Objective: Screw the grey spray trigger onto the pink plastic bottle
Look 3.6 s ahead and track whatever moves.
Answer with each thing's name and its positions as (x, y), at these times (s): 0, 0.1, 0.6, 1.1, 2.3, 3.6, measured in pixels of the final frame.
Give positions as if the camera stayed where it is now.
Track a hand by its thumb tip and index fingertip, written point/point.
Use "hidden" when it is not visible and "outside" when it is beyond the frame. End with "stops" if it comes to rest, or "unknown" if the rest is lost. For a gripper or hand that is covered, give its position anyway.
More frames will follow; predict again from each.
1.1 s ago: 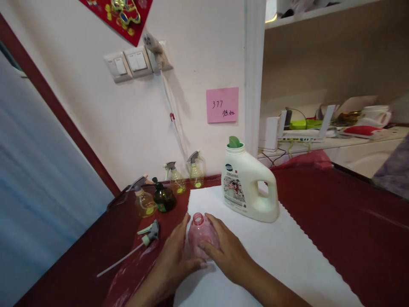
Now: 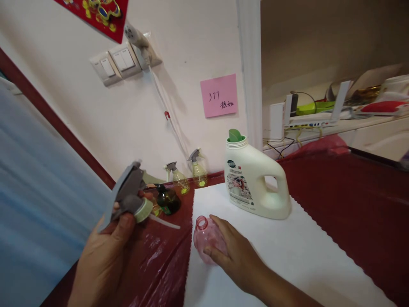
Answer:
grey spray trigger with tube: (138, 193) (135, 187) (189, 202) (194, 209) (197, 213) (197, 214)
right hand: (209, 248)/(210, 217) (208, 248)/(210, 217) (208, 248)/(210, 216) (208, 249)/(210, 216) (206, 222)/(185, 205) (198, 216)/(200, 220)

